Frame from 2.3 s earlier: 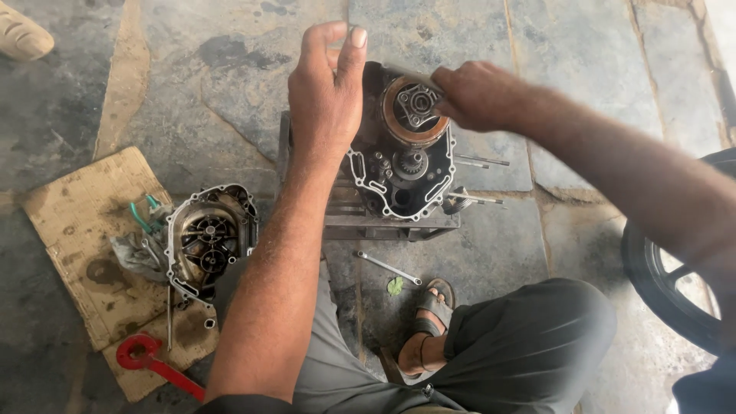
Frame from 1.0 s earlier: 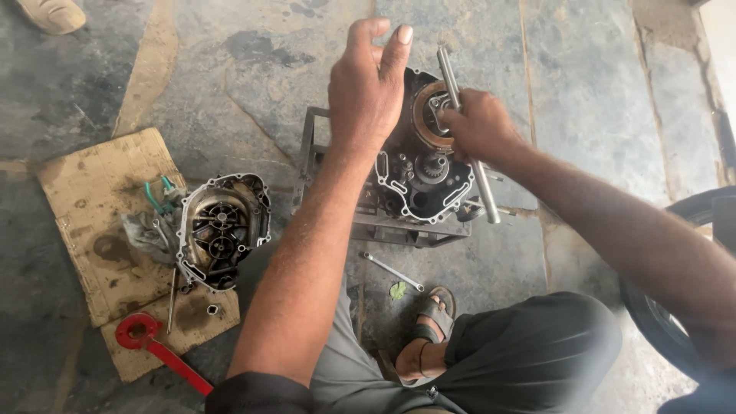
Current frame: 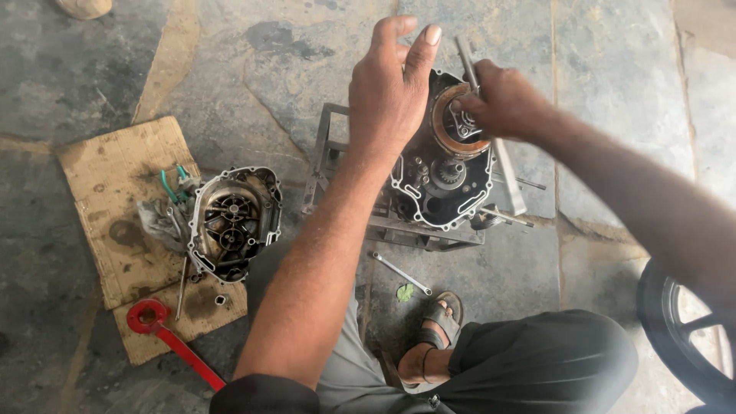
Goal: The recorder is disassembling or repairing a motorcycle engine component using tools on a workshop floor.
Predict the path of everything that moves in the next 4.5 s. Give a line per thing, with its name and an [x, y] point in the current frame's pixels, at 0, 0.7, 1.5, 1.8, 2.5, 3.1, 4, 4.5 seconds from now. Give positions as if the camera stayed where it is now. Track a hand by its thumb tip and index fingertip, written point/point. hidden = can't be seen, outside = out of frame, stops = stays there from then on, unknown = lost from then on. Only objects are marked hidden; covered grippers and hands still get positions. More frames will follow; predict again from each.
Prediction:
long silver socket wrench: [490, 124] [527, 102] [521, 121] [518, 78] [481, 90] [475, 110] [498, 100] [503, 113]
left hand: [435, 34]/[413, 24] [441, 41]/[415, 30] [462, 72]/[446, 42] [458, 106]/[442, 91] [412, 107]/[405, 106] [400, 70]/[385, 29] [447, 166]/[432, 164] [439, 105]/[461, 40]
right hand: [459, 109]/[473, 92] [494, 107]/[498, 97] [478, 82]/[501, 74] [460, 111]/[444, 96] [460, 106]/[461, 96] [446, 106]/[463, 98] [463, 132]/[455, 132] [477, 111]/[491, 105]

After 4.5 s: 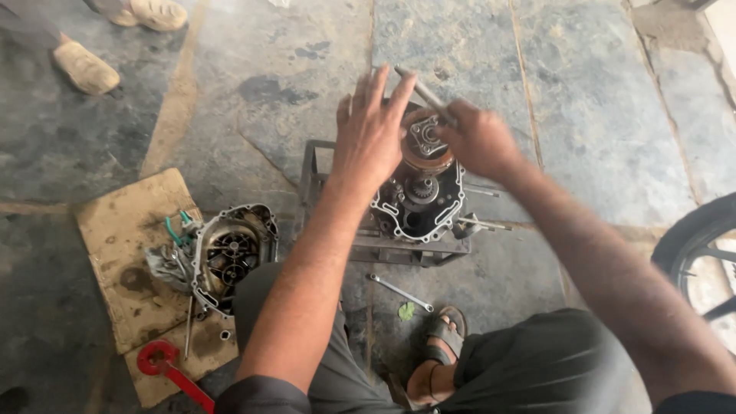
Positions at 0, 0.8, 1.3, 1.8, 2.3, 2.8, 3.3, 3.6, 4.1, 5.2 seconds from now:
long silver socket wrench: [462, 127] [480, 126] [480, 116] [458, 116] [470, 127] [463, 112] [449, 102] [451, 119] [484, 140] [481, 128]
left hand: [401, 128]/[408, 71] [413, 129]/[399, 93] [414, 119]/[406, 64] [419, 128]/[399, 70] [426, 120]/[409, 74] [406, 104]/[378, 67] [411, 109]/[388, 71] [408, 108]/[384, 71] [398, 97]/[367, 67] [403, 98]/[377, 67]
right hand: [439, 128]/[451, 121] [454, 146]/[460, 148] [464, 124]/[465, 114] [441, 137]/[442, 139] [450, 123]/[465, 120] [447, 122]/[449, 115] [430, 119]/[440, 107] [431, 105]/[449, 102] [458, 145]/[465, 139] [452, 125]/[456, 123]

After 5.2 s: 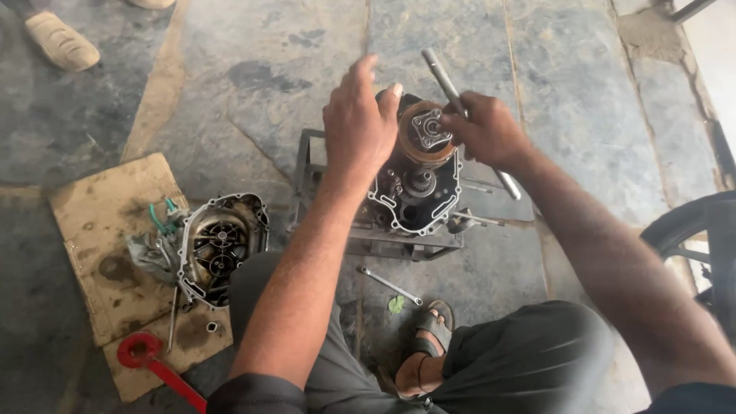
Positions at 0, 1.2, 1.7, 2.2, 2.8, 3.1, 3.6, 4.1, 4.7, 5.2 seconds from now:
long silver socket wrench: [470, 123] [436, 144] [453, 136] [442, 125] [446, 140] [484, 105] [444, 109] [431, 100] [411, 131] [490, 108]
round copper-rimmed clutch assembly: [429, 133] [414, 131] [425, 135] [420, 131] [420, 128] [431, 132] [422, 135] [422, 134] [435, 133] [447, 133]
left hand: [397, 90]/[370, 59] [400, 89]/[376, 59] [389, 87]/[364, 61] [399, 91]/[373, 58] [399, 91]/[377, 64] [393, 86]/[368, 59] [394, 87]/[367, 57] [396, 88]/[372, 59] [398, 91]/[381, 69] [383, 75]/[362, 57]
right hand: [442, 119]/[445, 118] [415, 119]/[415, 105] [438, 146]/[433, 133] [422, 143]/[416, 146] [421, 118]/[426, 114] [456, 101]/[462, 95] [422, 123]/[416, 115] [419, 124]/[401, 126] [397, 106]/[411, 110] [462, 94]/[465, 100]

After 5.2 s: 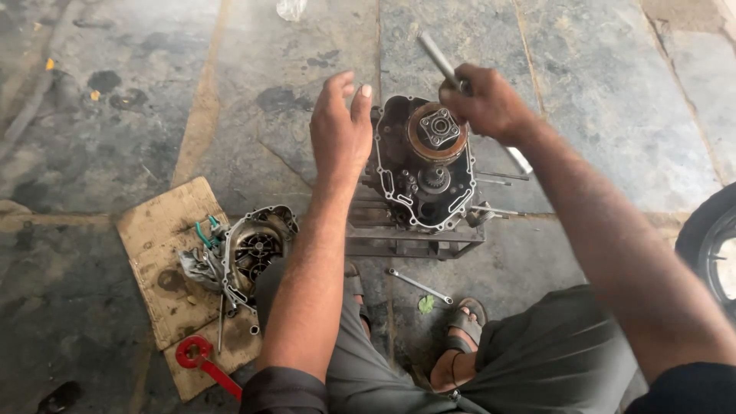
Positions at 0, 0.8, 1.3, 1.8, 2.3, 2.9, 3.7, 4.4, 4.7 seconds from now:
long silver socket wrench: [475, 103] [432, 130] [428, 126] [407, 130] [485, 103] [442, 99] [435, 102] [433, 131] [462, 112]
round copper-rimmed clutch assembly: [437, 132] [409, 123] [430, 131] [426, 119] [415, 138] [411, 140] [407, 136] [417, 142] [418, 140]
left hand: [364, 88]/[345, 74] [380, 99]/[362, 85] [388, 114]/[375, 101] unknown
right hand: [444, 94]/[451, 99] [416, 150]/[413, 137] [399, 140]/[409, 133] [396, 109]/[401, 125] [453, 88]/[461, 94] [414, 115]/[421, 115] [411, 118]/[413, 109] [423, 93]/[425, 102] [435, 114]/[441, 110]

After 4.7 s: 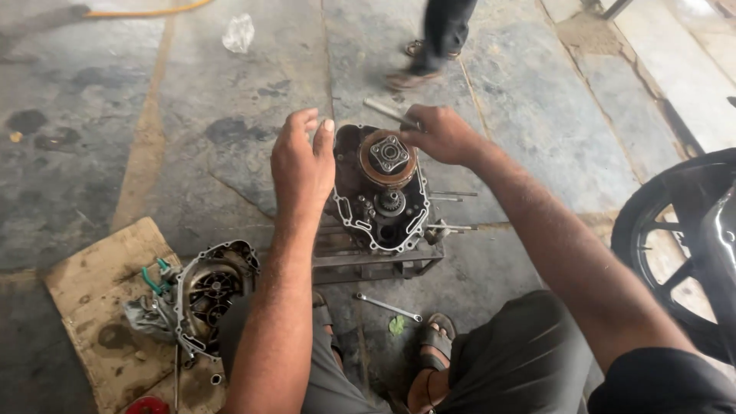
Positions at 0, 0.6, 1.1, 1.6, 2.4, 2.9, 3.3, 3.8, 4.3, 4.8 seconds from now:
long silver socket wrench: [428, 129] [414, 141] [407, 157] [410, 129] hidden hidden [404, 135] [388, 126] [398, 162] [411, 144]
left hand: [330, 123]/[313, 112] [339, 124]/[323, 110] [334, 118]/[318, 106] [333, 122]/[316, 109] [367, 112]/[351, 102] [355, 119]/[337, 99] [312, 116]/[293, 106] [322, 120]/[304, 109] [336, 124]/[319, 114] [334, 125]/[317, 116]
right hand: [403, 132]/[408, 127] [391, 152]/[391, 144] [411, 114]/[400, 122] [385, 135]/[390, 131] [360, 157]/[357, 149] unknown

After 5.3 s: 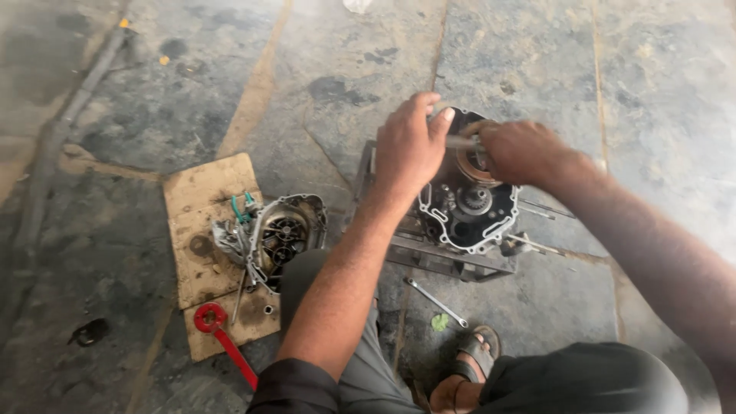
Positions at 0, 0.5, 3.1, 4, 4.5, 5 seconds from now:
long silver socket wrench: [512, 152] [511, 169] hidden [457, 101] [459, 101] [499, 73]
round copper-rimmed clutch assembly: [483, 153] [477, 138] hidden [454, 104] [455, 102] [464, 99]
left hand: [450, 111]/[434, 96] [482, 132]/[463, 112] [447, 95]/[432, 106] [391, 158]/[377, 154] [405, 184]/[386, 175] [396, 207]/[377, 190]
right hand: [487, 159]/[478, 153] [484, 142]/[492, 119] unknown

